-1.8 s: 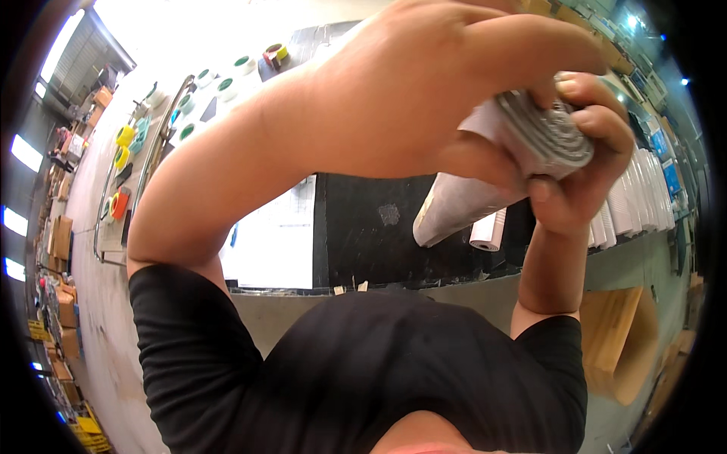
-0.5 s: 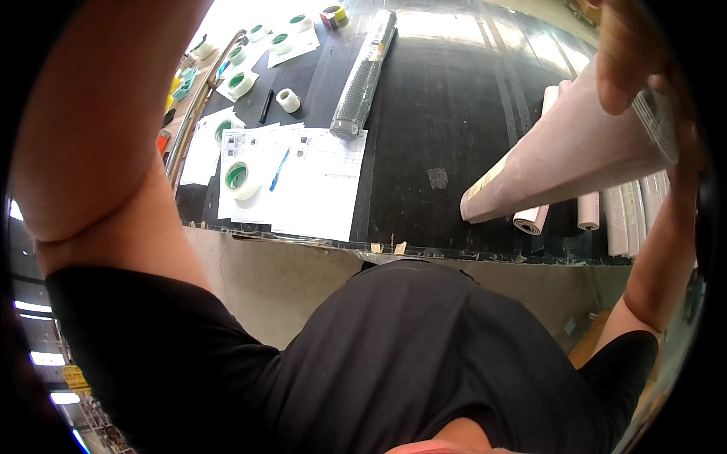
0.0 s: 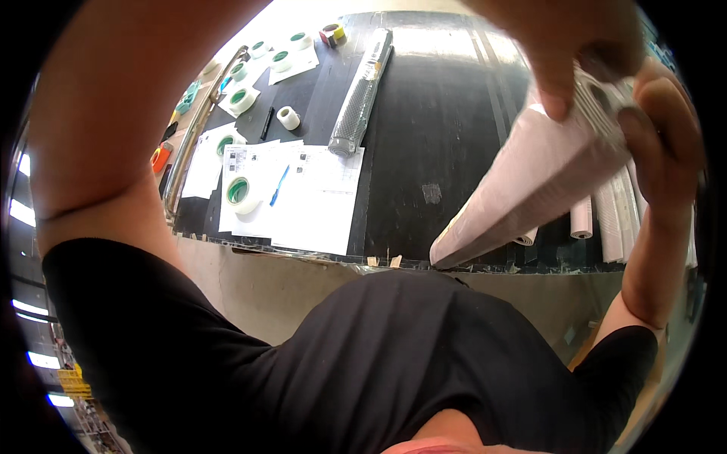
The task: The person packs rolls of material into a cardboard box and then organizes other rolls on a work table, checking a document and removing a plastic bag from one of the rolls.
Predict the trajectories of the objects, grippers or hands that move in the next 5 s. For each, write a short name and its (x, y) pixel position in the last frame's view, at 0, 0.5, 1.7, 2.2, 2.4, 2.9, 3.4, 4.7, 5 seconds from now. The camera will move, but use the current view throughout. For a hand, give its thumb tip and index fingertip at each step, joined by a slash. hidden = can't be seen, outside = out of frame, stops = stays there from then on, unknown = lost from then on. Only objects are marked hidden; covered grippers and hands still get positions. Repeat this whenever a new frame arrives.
pink rolled mat: (534, 182) (479, 150) (437, 161) (422, 141) (419, 133) (416, 137) hidden (401, 147) (401, 147)
clear plastic wrapper: (534, 182) (507, 153) (454, 195) (445, 207) (442, 207) (427, 262) (328, 408) (379, 354) (261, 254)
left hand: (505, 105)/(523, 51) (488, 69)/(488, 60) (434, 248)/(435, 245) (459, 286)/(457, 273) (453, 276)/(452, 267) (444, 321)/(439, 312) (317, 418)/(311, 415) (364, 341)/(367, 334) (263, 274)/(235, 269)
right hand: (618, 94)/(616, 81) (512, 87)/(546, 101) (471, 248)/(479, 223) (440, 181)/(454, 158) (442, 196)/(437, 176) (384, 258)/(380, 229) (327, 339)/(303, 328) (406, 364)/(395, 342) (484, 357)/(493, 333)

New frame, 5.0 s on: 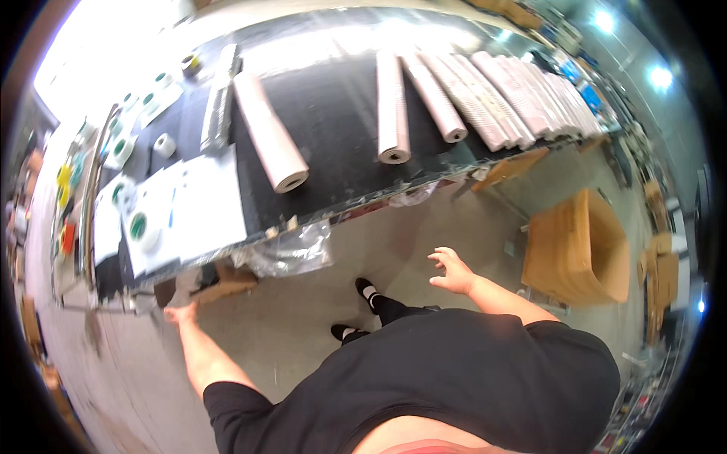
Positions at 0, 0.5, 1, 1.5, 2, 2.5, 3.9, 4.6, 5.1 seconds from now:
pink rolled mat: (463, 100) (479, 104) (459, 109) (475, 63) (489, 80) (511, 89) (506, 91) (466, 93) (448, 82)
clear plastic wrapper: hidden (479, 103) (463, 106) (481, 60) (534, 63) (559, 70) (564, 76) (511, 81) (513, 67)
left hand: (193, 305)/(166, 311) (332, 292)/(316, 280) (483, 161)/(478, 149) (497, 82)/(464, 27) (515, 117)/(495, 26) (564, 91)/(556, 53) (545, 64)/(542, 42) (500, 42)/(501, 39) outside
right hand: (429, 283)/(426, 259) (500, 161)/(506, 149) (472, 126)/(474, 118) (486, 138)/(475, 109) (545, 89)/(556, 31) (554, 98)/(562, 54) (574, 71)/(570, 59) (561, 54)/(557, 48) (517, 26)/(507, 10)

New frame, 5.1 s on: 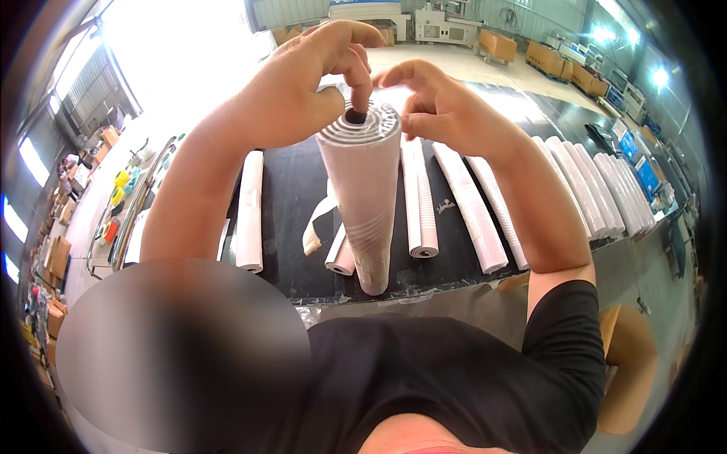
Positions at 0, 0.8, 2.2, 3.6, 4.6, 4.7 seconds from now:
pink rolled mat: (366, 199) (348, 190) (380, 211) (387, 230) (379, 242) (379, 242)
clear plastic wrapper: (366, 199) (360, 227) (417, 255) (412, 305) (383, 334) (355, 321)
left hand: (322, 96)/(377, 45) (278, 99)/(316, 50) (368, 150)/(345, 128) (465, 213)/(462, 181) (403, 364)/(412, 325) (388, 365)/(398, 332)
right hand: (404, 118)/(385, 95) (380, 272)/(379, 266) (479, 281)/(474, 277) (412, 332)/(418, 325) (404, 326)/(393, 331) (391, 329)/(381, 333)

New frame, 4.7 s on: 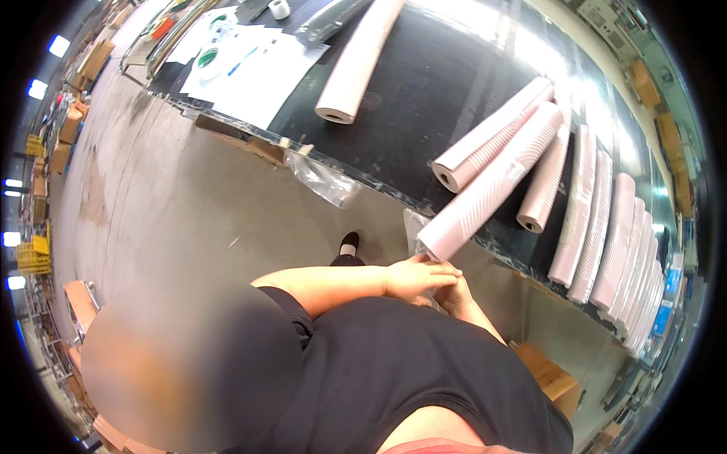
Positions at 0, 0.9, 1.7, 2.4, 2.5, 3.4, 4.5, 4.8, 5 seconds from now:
pink rolled mat: (576, 204) (576, 204) (576, 204) (658, 258) (672, 290) hidden (670, 294) (681, 317) hidden
clear plastic wrapper: (418, 236) (207, 143) hidden hidden hidden hidden hidden hidden hidden
clear plastic wrapper: hidden hidden (598, 212) (659, 259) (672, 291) hidden (668, 287) (679, 313) (686, 318)
left hand: (426, 306)/(459, 281) (232, 154)/(233, 149) (501, 253)/(517, 235) unknown
right hand: (444, 265)/(432, 262) (416, 280)/(427, 281) (554, 233)/(557, 221) (625, 287)/(663, 261) (635, 304)/(675, 278) unknown

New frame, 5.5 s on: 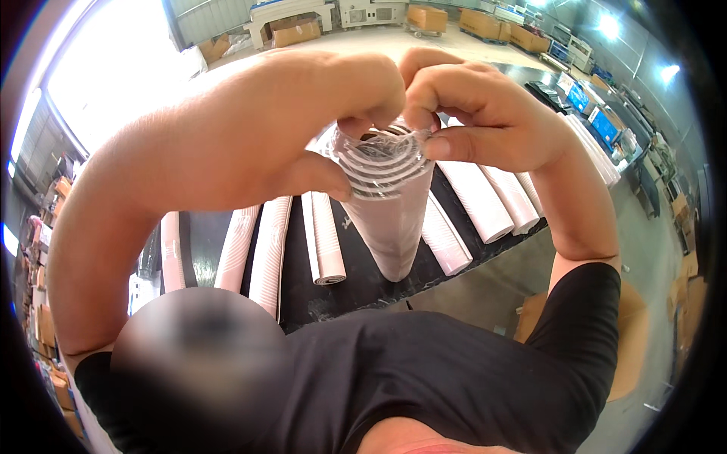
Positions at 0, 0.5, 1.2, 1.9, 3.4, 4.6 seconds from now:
pink rolled mat: (389, 210) (404, 211) (386, 162) (329, 201) (304, 219) (286, 196)
clear plastic wrapper: (389, 210) (400, 206) (388, 188) (357, 217) (240, 436) (163, 368)
left hand: (350, 193)/(370, 127) (352, 180)/(351, 140) (364, 177)/(362, 176) (361, 260)/(361, 259) outside (170, 373)/(169, 363)
right hand: (426, 157)/(421, 133) (449, 158)/(457, 137) (402, 185)/(400, 176) (385, 283)/(383, 271) (319, 299)/(298, 301) (227, 394)/(237, 382)

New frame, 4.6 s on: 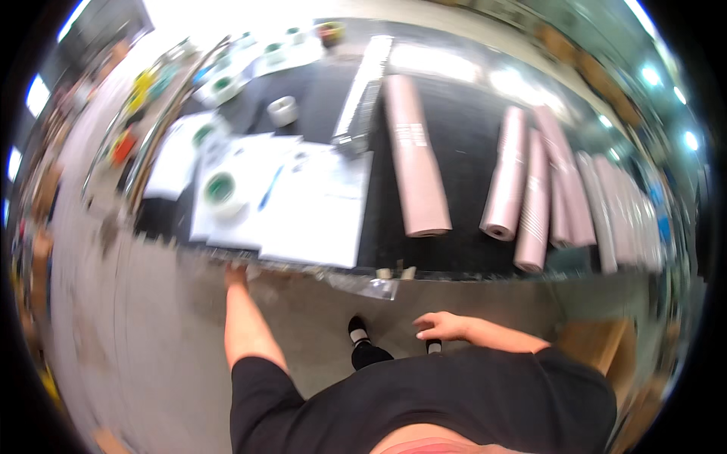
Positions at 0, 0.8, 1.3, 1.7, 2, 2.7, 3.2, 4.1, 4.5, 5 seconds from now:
pink rolled mat: (598, 212) (596, 213) (612, 195) (662, 237) (664, 245) (667, 256) (663, 257) (656, 238) (644, 237) (642, 232)
clear plastic wrapper: hidden (605, 216) (625, 200) (682, 246) (685, 254) (690, 264) (685, 268) (681, 251) (664, 251) (659, 246)
left hand: (246, 281)/(247, 266) (529, 319)/(521, 310) (659, 221)/(653, 162) (672, 252)/(687, 228) (677, 257)/(694, 237) unknown
right hand: (418, 338)/(416, 324) (596, 241)/(612, 228) (617, 258)/(618, 226) (677, 258)/(692, 244) (679, 262)/(690, 244) (689, 257)/(692, 248) (687, 258)/(692, 249) (677, 261)/(684, 259) (658, 238)/(659, 240) (654, 257)/(663, 226)

